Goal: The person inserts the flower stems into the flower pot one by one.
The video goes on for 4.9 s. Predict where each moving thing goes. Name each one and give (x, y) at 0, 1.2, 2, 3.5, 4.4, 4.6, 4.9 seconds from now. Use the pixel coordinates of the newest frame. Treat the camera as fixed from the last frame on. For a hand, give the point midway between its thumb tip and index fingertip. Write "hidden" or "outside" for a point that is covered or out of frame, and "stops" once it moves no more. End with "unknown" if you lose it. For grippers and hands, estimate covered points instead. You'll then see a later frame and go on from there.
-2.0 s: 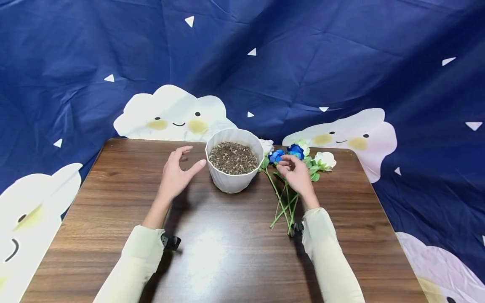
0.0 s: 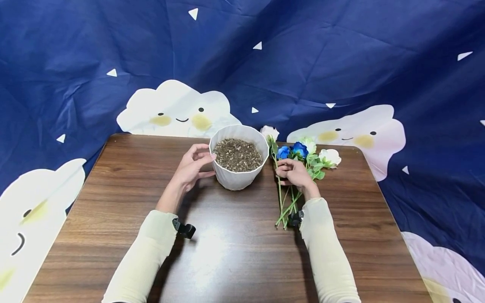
pale pink rose: (276, 167) (284, 145) (286, 129) (289, 98) (267, 88) (260, 89) (252, 88)
right hand: (282, 168) (288, 145) (289, 131) (280, 108) (264, 101) (259, 101) (253, 101)

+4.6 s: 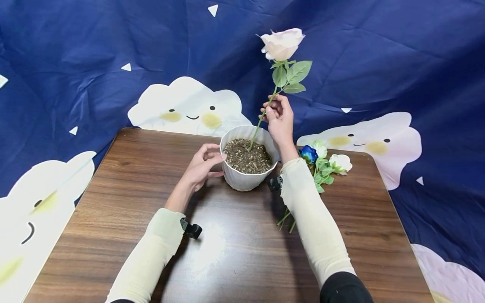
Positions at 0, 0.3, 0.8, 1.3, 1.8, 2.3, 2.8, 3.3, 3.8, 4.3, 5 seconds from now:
pale pink rose: (275, 90) (267, 89) (263, 91) (264, 94) (262, 95) stops
dark blue rose: (309, 162) (309, 162) (309, 162) (309, 162) (309, 162) (309, 162) (309, 162) (309, 162) (309, 162) (309, 162) (306, 178)
right hand: (273, 102) (266, 102) (263, 105) (264, 108) (262, 109) (263, 107) (284, 119) (308, 137) (317, 163) (311, 177) (300, 186)

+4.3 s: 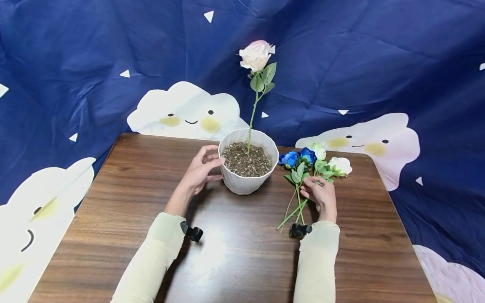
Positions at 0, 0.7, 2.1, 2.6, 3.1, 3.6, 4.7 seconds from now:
dark blue rose: (302, 177) (299, 179) (321, 157) (333, 143) (336, 135) (327, 117) (276, 109)
right hand: (310, 179) (299, 188) (318, 160) (327, 145) (328, 133) (314, 120) (271, 124)

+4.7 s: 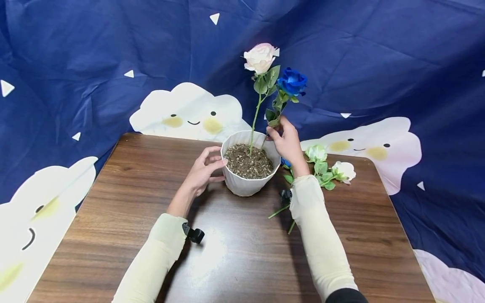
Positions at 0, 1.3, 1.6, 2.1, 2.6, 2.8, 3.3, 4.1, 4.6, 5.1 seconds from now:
dark blue rose: (279, 111) (269, 112) stops
light blue rose: (289, 176) (289, 176) (289, 176) (289, 176) (289, 176) (289, 176) (294, 187) (303, 174) (315, 156) (326, 146)
right hand: (274, 126) (282, 133) (294, 145) (310, 164) (311, 180) (305, 183) (300, 193) (307, 174) (316, 160) (324, 151)

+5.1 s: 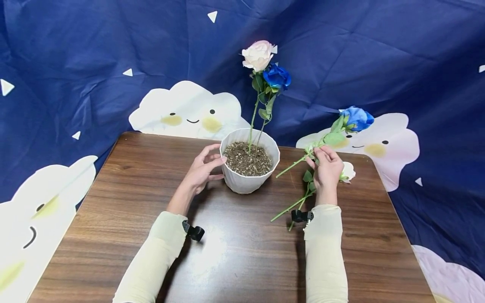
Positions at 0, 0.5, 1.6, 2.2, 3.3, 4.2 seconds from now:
light blue rose: (324, 142) (330, 133) (299, 118) (277, 118) (266, 122) (266, 122)
right hand: (322, 148) (328, 138) (296, 127) (279, 130) (280, 131) (307, 146)

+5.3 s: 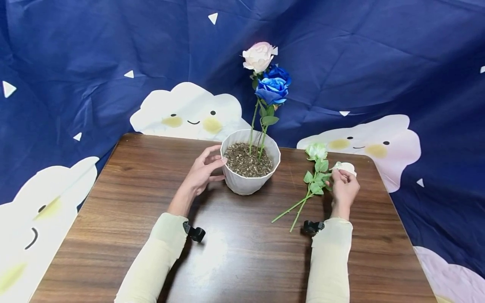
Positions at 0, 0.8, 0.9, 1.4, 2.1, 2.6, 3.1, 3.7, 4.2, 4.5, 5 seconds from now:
white rose: (320, 188) (320, 187) (323, 185) (331, 180) (333, 166) (331, 159) (327, 156) (331, 148) (330, 137) (322, 128) (300, 120)
right hand: (340, 170) (329, 184) (330, 183) (342, 173) (344, 163) (343, 158) (341, 153) (346, 148) (335, 136) (326, 129) (302, 121)

